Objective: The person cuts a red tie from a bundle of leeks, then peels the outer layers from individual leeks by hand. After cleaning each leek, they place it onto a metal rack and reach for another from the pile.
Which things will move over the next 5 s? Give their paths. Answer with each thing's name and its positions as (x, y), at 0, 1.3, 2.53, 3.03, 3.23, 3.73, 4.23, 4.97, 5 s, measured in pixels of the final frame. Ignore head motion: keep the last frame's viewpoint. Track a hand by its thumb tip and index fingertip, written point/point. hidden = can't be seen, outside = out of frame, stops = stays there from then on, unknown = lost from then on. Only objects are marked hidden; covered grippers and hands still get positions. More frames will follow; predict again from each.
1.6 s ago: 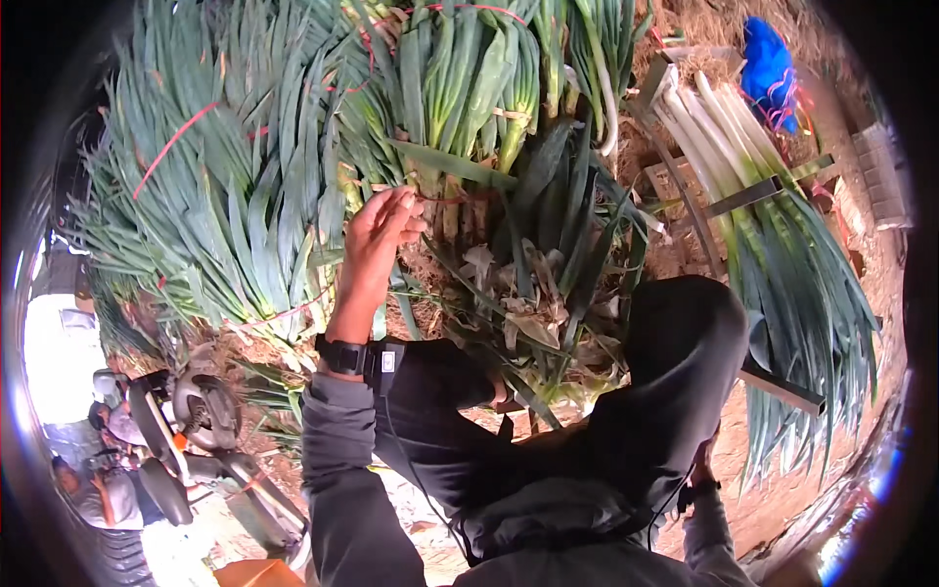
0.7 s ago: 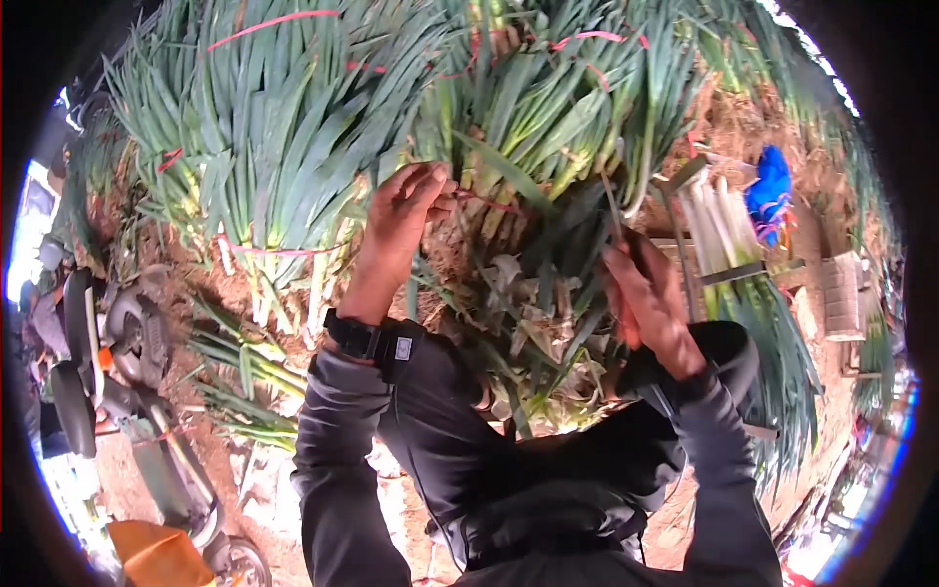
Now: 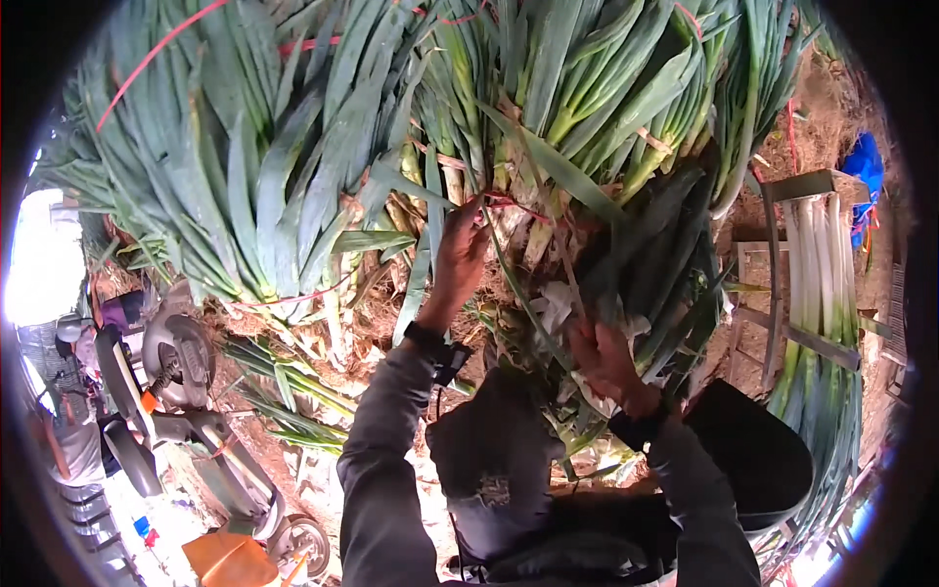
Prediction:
knife with orange handle: (571, 279) (604, 184) hidden hidden hidden hidden hidden hidden hidden
red plastic tie: (511, 204) (463, 250) (455, 251) (428, 326) (693, 416) (863, 335) (875, 301) stops
bunch of unpeeled leeks: (660, 110) (660, 110) (660, 110) (660, 110) (660, 110) (660, 110) (668, 129) (652, 163) (652, 168)
left hand: (488, 227)/(480, 196) (436, 257)/(441, 265) (381, 305)/(392, 268) (484, 411)/(492, 339) (708, 474)/(722, 425) (656, 383)/(663, 320) (405, 344)/(432, 306) (407, 365)/(438, 330) (420, 360)/(450, 326)
right hand: (588, 326)/(580, 320) (589, 292)/(592, 294) (661, 488)/(666, 483) (736, 460)/(736, 453) (830, 500)/(839, 454) (904, 249)/(893, 223) (567, 210)/(579, 215) (593, 286)/(611, 264) (592, 294)/(610, 272)

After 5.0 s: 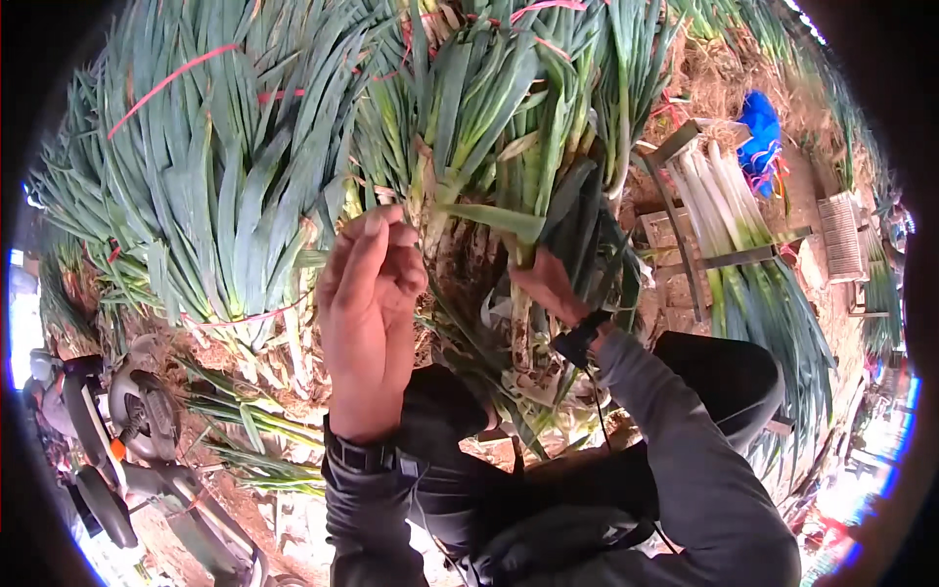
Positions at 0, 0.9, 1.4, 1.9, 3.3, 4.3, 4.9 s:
bunch of unpeeled leeks: (543, 158) (569, 221) (555, 215) (569, 232) (356, 58) (631, 292) (631, 292)
large single leek: hidden hidden hidden hidden (529, 220) (539, 258) (371, 238)
yellowed outer leek leaf: hidden hidden hidden hidden hidden (525, 178) (142, 295)
left hand: (367, 232)/(386, 216) (553, 272)/(545, 280) (563, 267)/(558, 257) (555, 330)/(544, 320) (584, 308)/(563, 299) (562, 286)/(546, 264) (382, 227)/(352, 187)
right hand: (513, 271)/(526, 253) (579, 362)/(575, 339) (548, 352)/(552, 329) (566, 355)/(572, 345) outside (644, 197)/(620, 163) (500, 323)/(511, 287)

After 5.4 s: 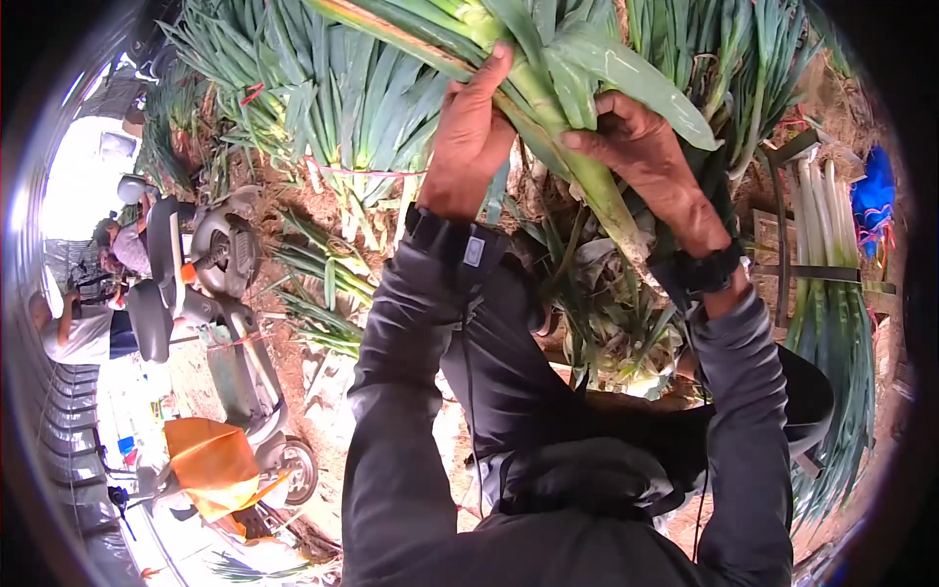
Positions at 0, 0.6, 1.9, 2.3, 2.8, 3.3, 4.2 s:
large single leek: (514, 73) (505, 85) (484, 73) (508, 55) (512, 72) (477, 73) (513, 99)
green outer leek leaf: (624, 73) (642, 242) hidden hidden hidden hidden hidden
yellowed outer leek leaf: (411, 41) (401, 35) (377, 24) outside (658, 122) (628, 175) (628, 175)
left hand: (499, 50)/(509, 35) (514, 64)/(501, 52) (497, 68)/(475, 43) (507, 51)/(485, 24) (481, 40)/(506, 40) (471, 49)/(464, 24) (508, 80)/(500, 61)
right hand: (571, 143)/(575, 126) (623, 274)/(628, 263) (554, 193)/(558, 131) (594, 159)/(593, 122) (653, 157)/(645, 144) (512, 386)/(509, 390) (455, 407)/(467, 432)

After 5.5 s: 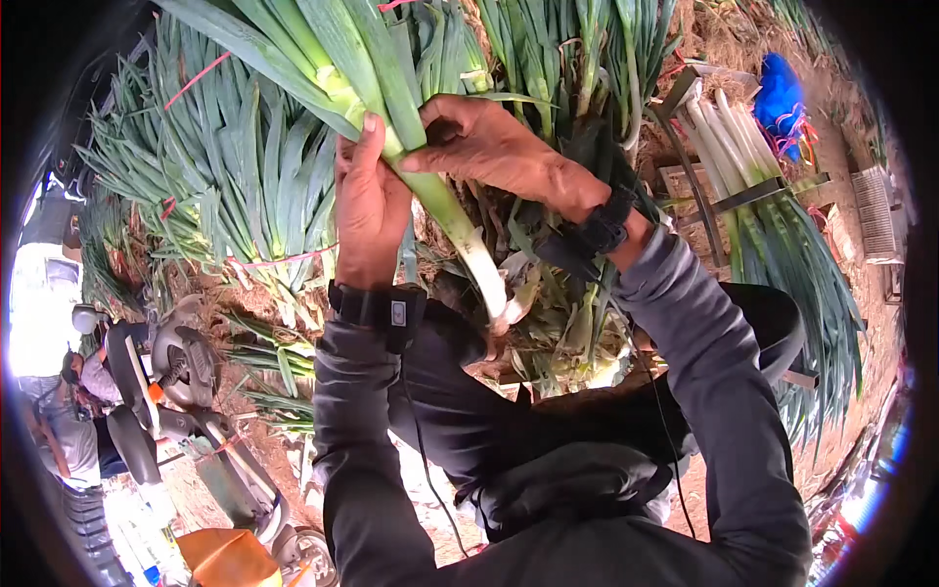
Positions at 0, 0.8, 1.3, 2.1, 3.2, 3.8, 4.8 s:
large single leek: (389, 147) (277, 152) (360, 69) (348, 111) (308, 141) (316, 132) (237, 174)
pale leek skin: hidden hidden hidden (432, 214) (514, 292) (564, 333) (517, 283)
left hand: (367, 116)/(380, 95) (265, 132)/(236, 120) (298, 83)/(297, 31) (336, 85)/(322, 69) (259, 128)/(280, 107) (280, 117)/(289, 120) (210, 157)/(212, 157)
right hand: (410, 159)/(414, 137) (562, 239)/(566, 214) (406, 134)/(393, 78) (450, 210)/(460, 202) (480, 233)/(476, 216) (583, 306)/(581, 289) (563, 311)/(552, 291)

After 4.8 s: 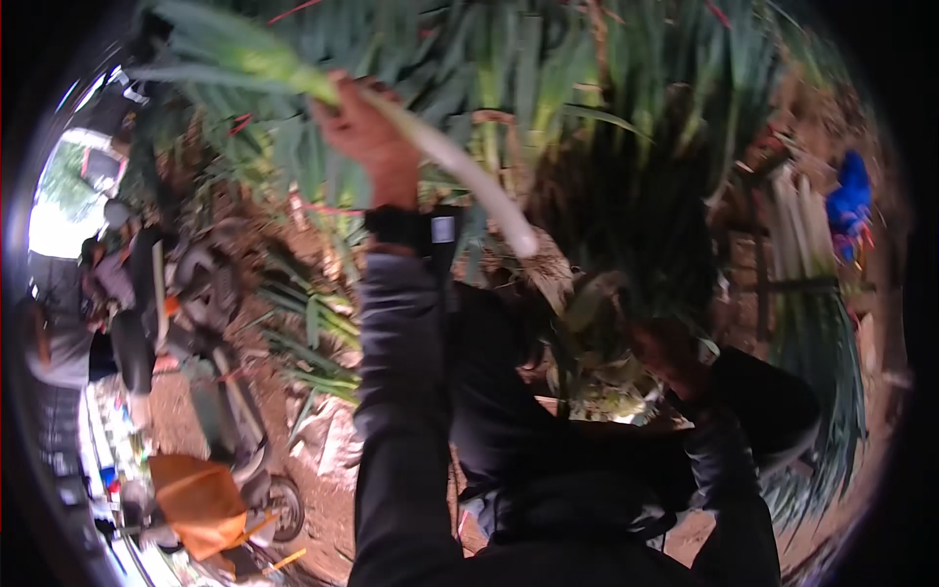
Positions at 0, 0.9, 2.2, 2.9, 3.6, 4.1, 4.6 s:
large single leek: (367, 103) (431, 95) hidden (843, 318) (833, 291) stops
pale leek skin: (594, 305) (646, 312) hidden hidden hidden hidden hidden
left hand: (338, 74)/(336, 77) (388, 73)/(398, 69) (673, 159)/(668, 143) (688, 227)/(686, 217) (801, 247)/(793, 249) (801, 254)/(789, 240) (784, 158)/(777, 163)
right hand: (628, 345)/(624, 324) (679, 334)/(668, 303) unknown

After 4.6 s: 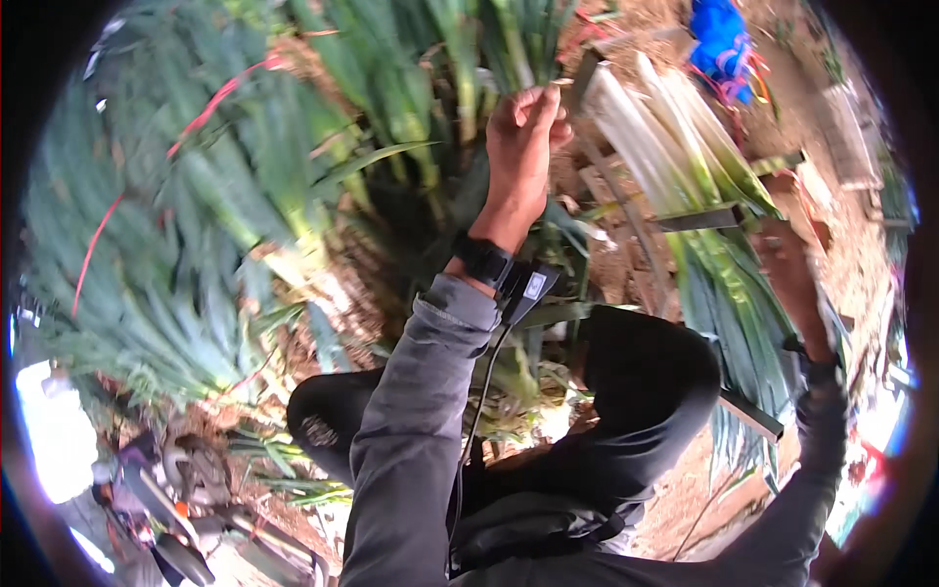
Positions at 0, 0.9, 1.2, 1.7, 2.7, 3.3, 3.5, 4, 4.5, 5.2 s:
right hand: (757, 240)/(756, 224) outside/(340, 584) outside outside outside outside outside outside outside/(393, 575) (325, 287)/(343, 274)

